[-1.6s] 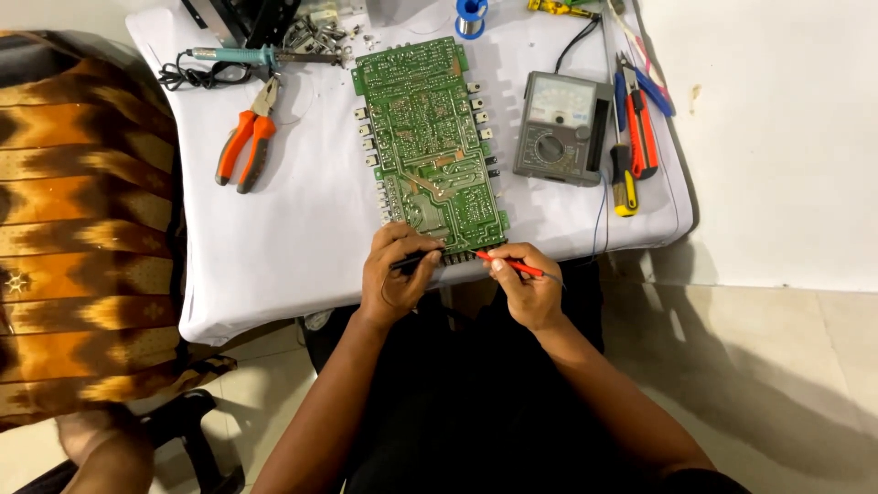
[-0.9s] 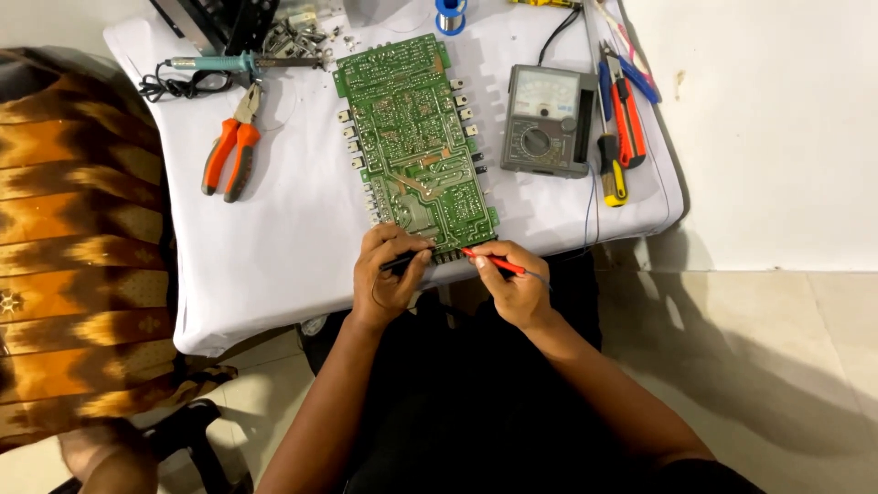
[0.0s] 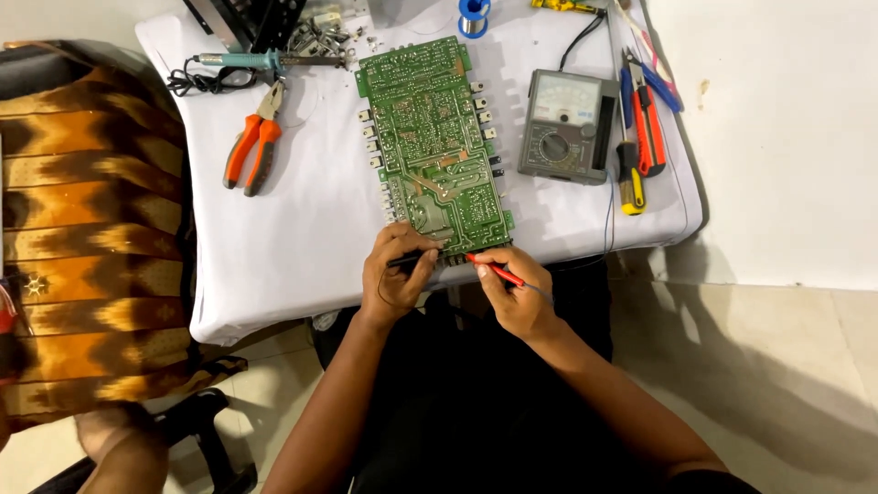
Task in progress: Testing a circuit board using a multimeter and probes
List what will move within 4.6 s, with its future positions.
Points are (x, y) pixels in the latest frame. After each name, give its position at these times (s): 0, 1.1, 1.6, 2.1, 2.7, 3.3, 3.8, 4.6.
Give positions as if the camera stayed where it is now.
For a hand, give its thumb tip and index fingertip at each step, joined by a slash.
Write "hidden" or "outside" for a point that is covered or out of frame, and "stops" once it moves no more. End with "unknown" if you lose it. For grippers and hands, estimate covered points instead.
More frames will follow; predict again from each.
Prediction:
red multimeter probe: (499, 272) (503, 272) (506, 271) (510, 269) (509, 287) (505, 292) stops
left hand: (436, 251)/(434, 243) (435, 248)/(435, 249) (404, 274)/(418, 247) (441, 252)/(439, 249) stops

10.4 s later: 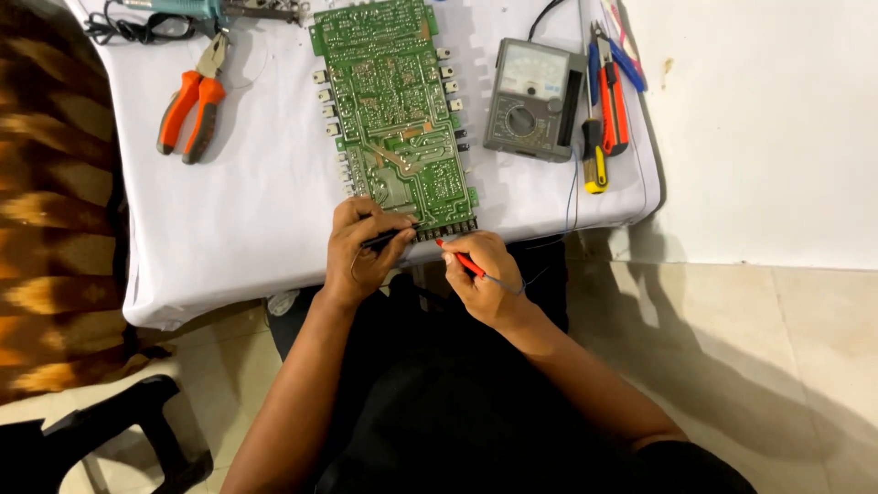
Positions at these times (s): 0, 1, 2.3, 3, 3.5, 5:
red multimeter probe: (464, 261) (467, 252) (476, 254) (476, 257) (477, 259) (476, 247)
left hand: (412, 230)/(409, 221) (412, 234)/(411, 226) (420, 240)/(417, 224) (423, 240)/(423, 226) (427, 241)/(424, 227) (427, 245)/(428, 240)
right hand: (447, 253)/(445, 248) (451, 251)/(449, 245) (462, 249)/(458, 244) (461, 250)/(457, 242) (461, 252)/(458, 242) (466, 242)/(461, 233)

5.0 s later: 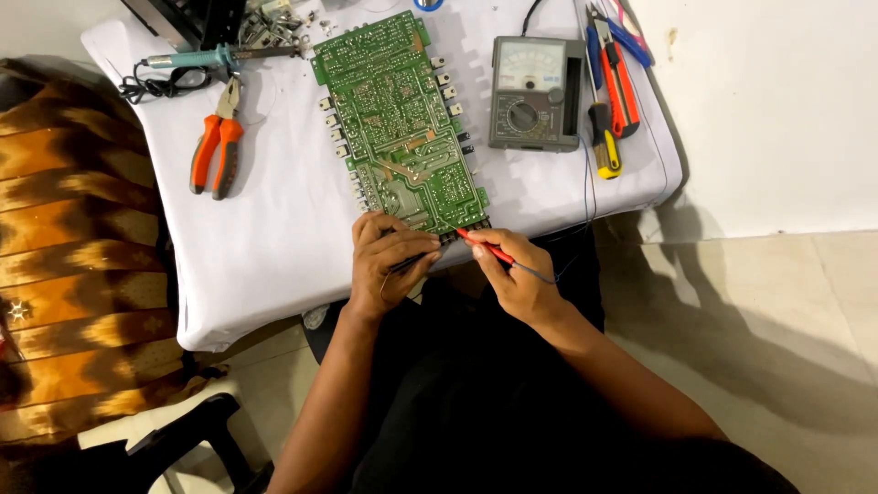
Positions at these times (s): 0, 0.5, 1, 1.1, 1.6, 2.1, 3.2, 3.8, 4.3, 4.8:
black multimeter probe: (407, 261) (408, 260) (400, 256) (400, 257) (403, 255) (392, 253) (402, 261) (406, 243) (398, 265) (394, 254)
left hand: (439, 252)/(440, 246) (440, 250)/(441, 244) (432, 248)/(429, 240) (433, 247)/(428, 240) (434, 247)/(431, 243) (425, 247)/(422, 239) (428, 254)/(427, 249) (427, 239)/(428, 234) (427, 256)/(424, 251) (418, 245)/(416, 244)

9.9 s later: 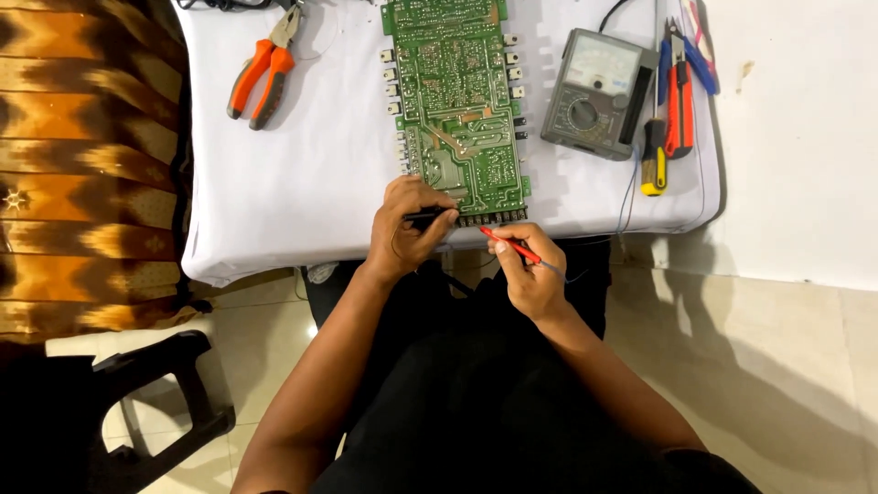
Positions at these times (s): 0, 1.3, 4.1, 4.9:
red multimeter probe: (513, 247) (496, 248) (505, 204) (535, 242)
right hand: (500, 240)/(496, 235) (484, 240)/(481, 237) (504, 207)/(499, 199) (516, 236)/(516, 227)

